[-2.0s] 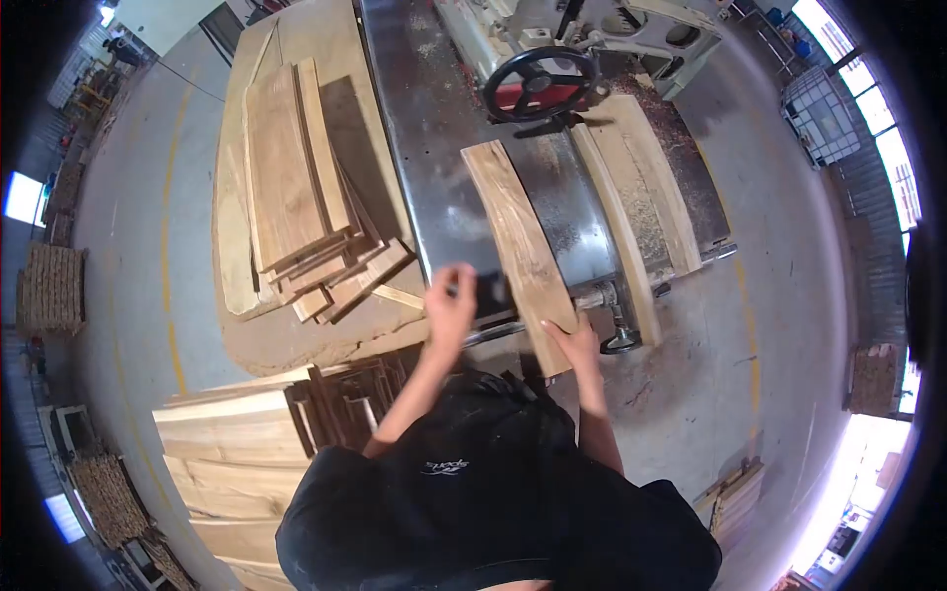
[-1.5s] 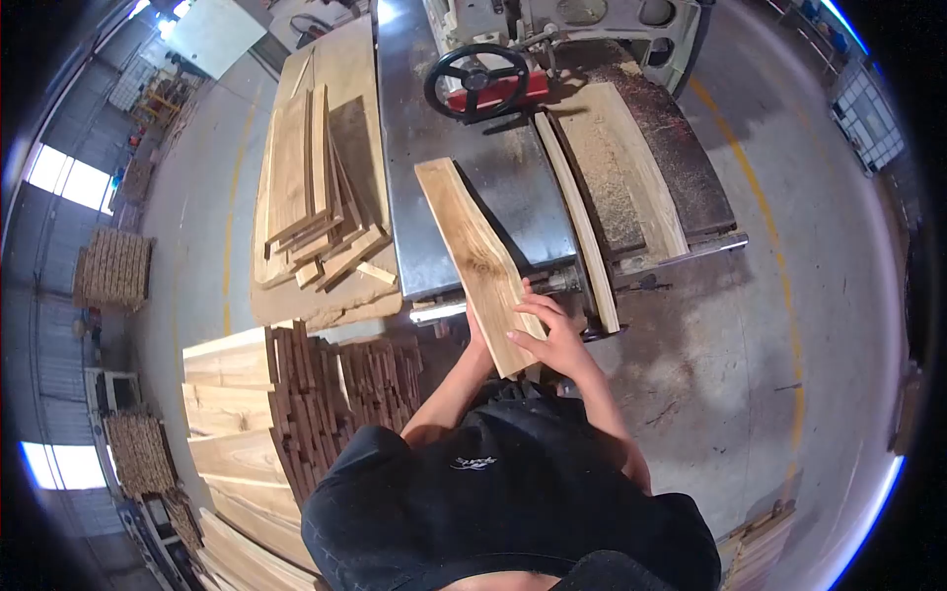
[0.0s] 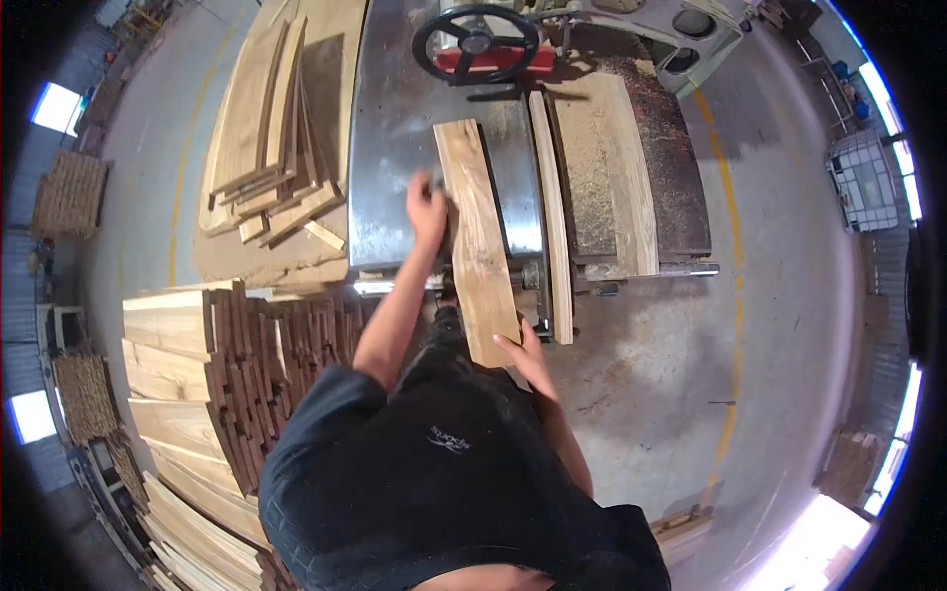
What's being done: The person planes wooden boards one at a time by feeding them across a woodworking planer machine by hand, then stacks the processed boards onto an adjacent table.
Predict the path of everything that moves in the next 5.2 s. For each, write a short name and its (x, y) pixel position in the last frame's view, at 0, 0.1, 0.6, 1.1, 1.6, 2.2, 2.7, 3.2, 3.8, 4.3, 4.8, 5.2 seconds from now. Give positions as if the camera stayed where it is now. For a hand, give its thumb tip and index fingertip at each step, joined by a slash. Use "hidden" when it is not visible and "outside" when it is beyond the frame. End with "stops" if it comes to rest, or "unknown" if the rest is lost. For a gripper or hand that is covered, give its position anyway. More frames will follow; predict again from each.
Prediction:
knotty wavy-edged board: (479, 244) (476, 241) (432, 237) (467, 222) (518, 205) (517, 204) (514, 186) (503, 134) (500, 109) hidden hidden hidden
pale medium-width board: (249, 106) (249, 106) (249, 106) (249, 106) (249, 106) (249, 106) (249, 106) (249, 106) (254, 105) (257, 114) (374, 234) (464, 224)
left hand: (435, 189)/(433, 178) (443, 237)/(443, 226) (436, 277)/(470, 281) (453, 304)/(434, 264) (508, 270)/(494, 234) (510, 268)/(488, 235) (511, 226)/(480, 208) (496, 144)/(469, 130) (260, 124)/(217, 120) (250, 168)/(255, 165) (342, 308)/(377, 270) (480, 312)/(462, 276)
right hand: (497, 335)/(504, 319) (493, 333)/(500, 319) (468, 330)/(461, 313) (472, 323)/(477, 304) (537, 314)/(525, 308) (546, 327)/(531, 320) (527, 293)/(510, 310) (511, 195)/(500, 211) (501, 119)/(493, 132) (481, 223)/(477, 225) (441, 310)/(433, 299) (483, 331)/(480, 320)

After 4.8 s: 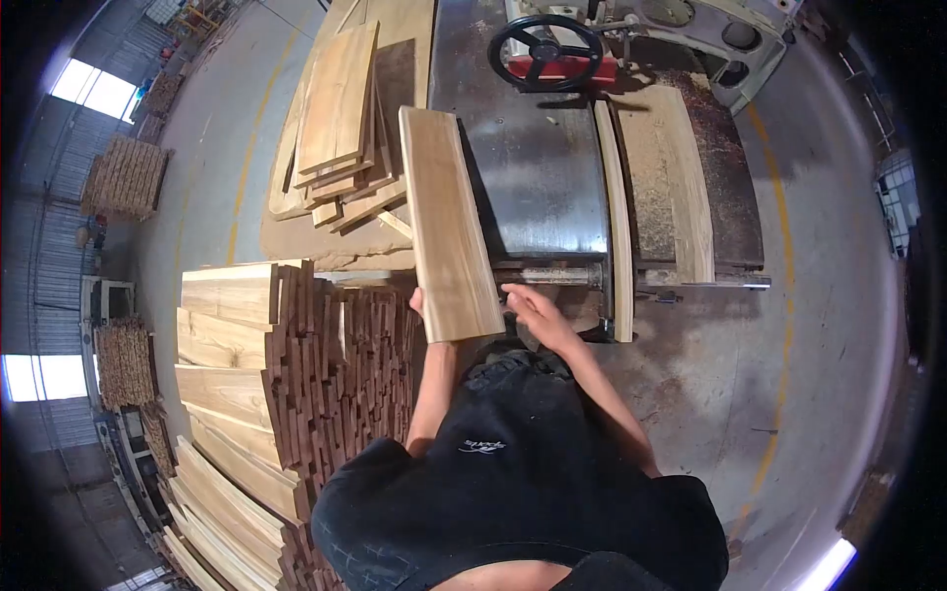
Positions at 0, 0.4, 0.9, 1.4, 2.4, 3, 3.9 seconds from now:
pale medium-width board: (448, 225) (534, 222) (569, 179) (566, 150) hidden hidden hidden
wide light board with small knot: (337, 100) (337, 100) (337, 100) (337, 100) (347, 106) (474, 141) (542, 216)
left hand: (415, 288)/(450, 258) (546, 306)/(530, 270) (583, 237)/(567, 208) (570, 174)/(555, 150) (351, 133)/(328, 142) (471, 218)/(449, 195) (518, 329)/(504, 290)
right hand: (511, 296)/(503, 288) (547, 324)/(544, 314) (587, 271)/(565, 282) (583, 212)/(565, 237) (566, 128)/(557, 139) (564, 267)/(557, 263) (571, 324)/(562, 331)

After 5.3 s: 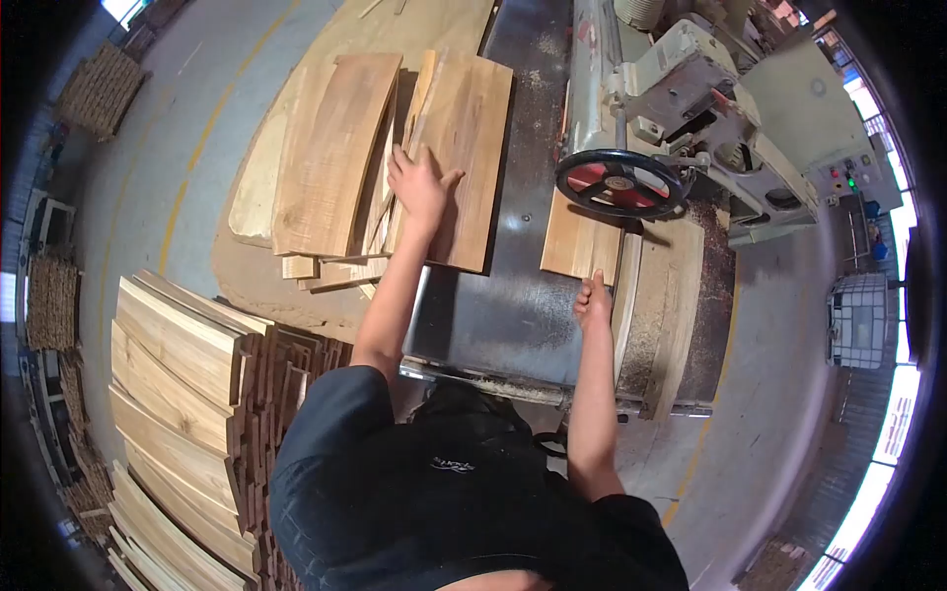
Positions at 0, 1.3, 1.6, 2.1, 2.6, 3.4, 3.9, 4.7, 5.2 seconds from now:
wide brown dark-streaked board: (463, 160) (507, 398) (525, 385) (558, 361) (574, 315) (581, 238) (585, 211) hidden hidden
narrow pale plank: hidden hidden hidden hidden hidden (517, 136) (511, 269) (566, 369) (601, 329)
left hand: (455, 170)/(426, 145) (482, 434)/(506, 437) (487, 431)/(487, 415) (526, 413)/(501, 380) (538, 349)/(516, 322) (543, 209)/(540, 179) (522, 342)/(506, 307) (554, 407)/(543, 379) (598, 364)/(594, 335)
right hand: (601, 268)/(584, 281) (480, 546)/(475, 503) (507, 489)/(516, 466) (556, 443)/(548, 432) (567, 410)/(538, 414) (597, 301)/(571, 310) (598, 270)/(585, 273) (533, 452)/(522, 442) (564, 411)/(541, 412)

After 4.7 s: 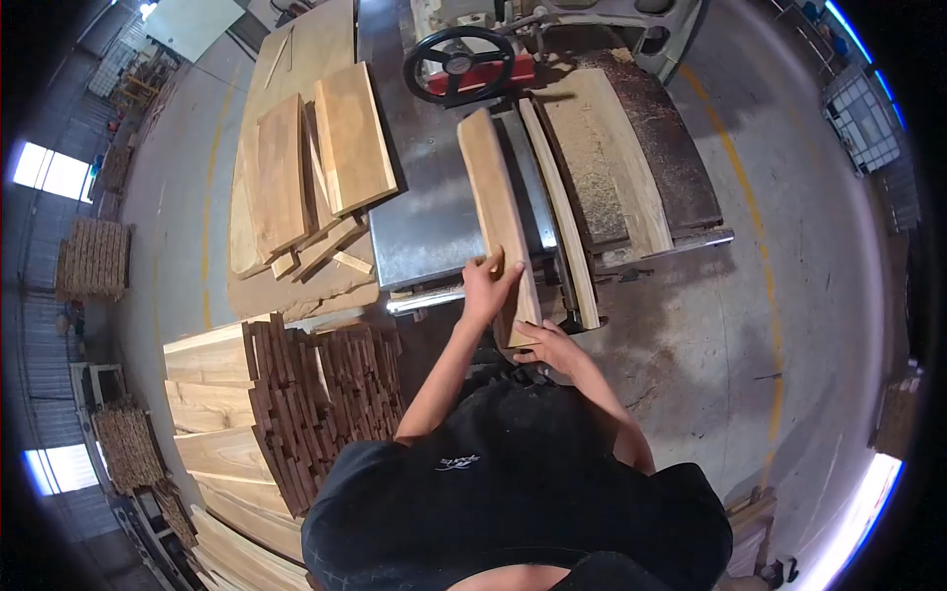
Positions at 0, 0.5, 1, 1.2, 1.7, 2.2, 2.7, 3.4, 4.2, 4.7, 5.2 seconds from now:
narrow pale plank: (499, 222) (520, 178) (507, 144) (502, 136) (490, 115) hidden hidden hidden hidden hidden hidden
narrow orange-tan plank: hidden (365, 63) (365, 63) (365, 63) (362, 86) (423, 172) (481, 238) (491, 168) (447, 95) hidden hidden
pinkish streaked plank: hidden hidden hidden hidden hidden hidden hidden hidden (380, 42) (385, 60) (452, 188)
left hand: (518, 269)/(498, 250) (544, 213)/(524, 190) (510, 145)/(499, 130) (476, 131)/(473, 119) (441, 131)/(422, 113) (487, 267)/(467, 240) (467, 276)/(506, 280) (522, 206)/(503, 186) (415, 83)/(404, 71) (430, 116)/(412, 98) (414, 257)/(421, 264)
right hand: (519, 322)/(515, 323) (541, 275)/(522, 288) (521, 200)/(512, 219) (513, 174)/(501, 195) (494, 136)/(489, 151) (503, 269)/(500, 266) (502, 368)/(500, 313) (543, 255)/(527, 274) (510, 144)/(500, 167) (499, 137)/(493, 146) (513, 267)/(530, 286)

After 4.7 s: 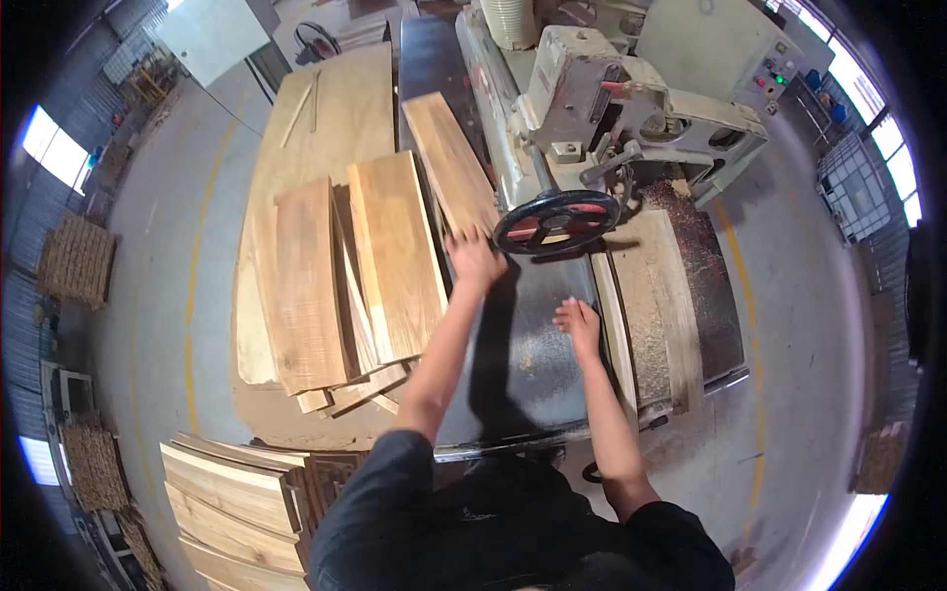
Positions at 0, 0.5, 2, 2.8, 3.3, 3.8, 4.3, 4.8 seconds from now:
pinkish streaked plank: (451, 170) (518, 350) (580, 357) (566, 301) (556, 268) hidden hidden hidden
thin wood sliver: hidden hidden hidden hidden (445, 243) (453, 238) (415, 484) hidden
left hand: (497, 255)/(477, 227) (478, 425)/(482, 429) (577, 431)/(545, 401) (550, 327)/(525, 301) (454, 325)/(435, 310) (501, 265)/(487, 238) (444, 447)/(417, 441) (455, 328)/(399, 329)
right hand: (573, 299)/(562, 302) (571, 433)/(582, 447) (595, 445)/(578, 446) (583, 347)/(567, 365) (565, 282)/(553, 294) (567, 368)/(562, 365) (571, 394)/(563, 387) (582, 439)/(575, 433)

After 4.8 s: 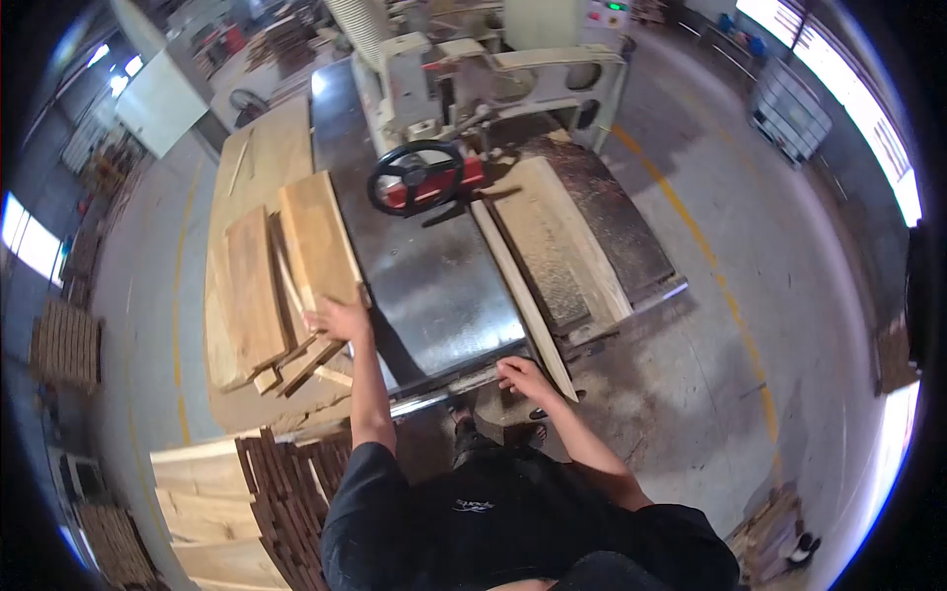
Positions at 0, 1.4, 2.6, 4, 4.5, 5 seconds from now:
wide yellowish board: (323, 248) (390, 393) (465, 288) hidden hidden hidden
reddish-tan irregular board: (256, 288) (256, 288) (256, 288) (303, 338) (382, 367) (465, 334)
left hand: (360, 287)/(318, 296) (448, 425)/(470, 407) (473, 383)/(437, 329) (305, 372)/(293, 391) (398, 402)/(437, 383) (477, 402)/(445, 365)
right hand: (500, 366)/(497, 366) (466, 457)/(456, 434) (509, 349)/(499, 368) (475, 311)/(472, 317) (457, 386)/(445, 390) (513, 417)/(510, 411)

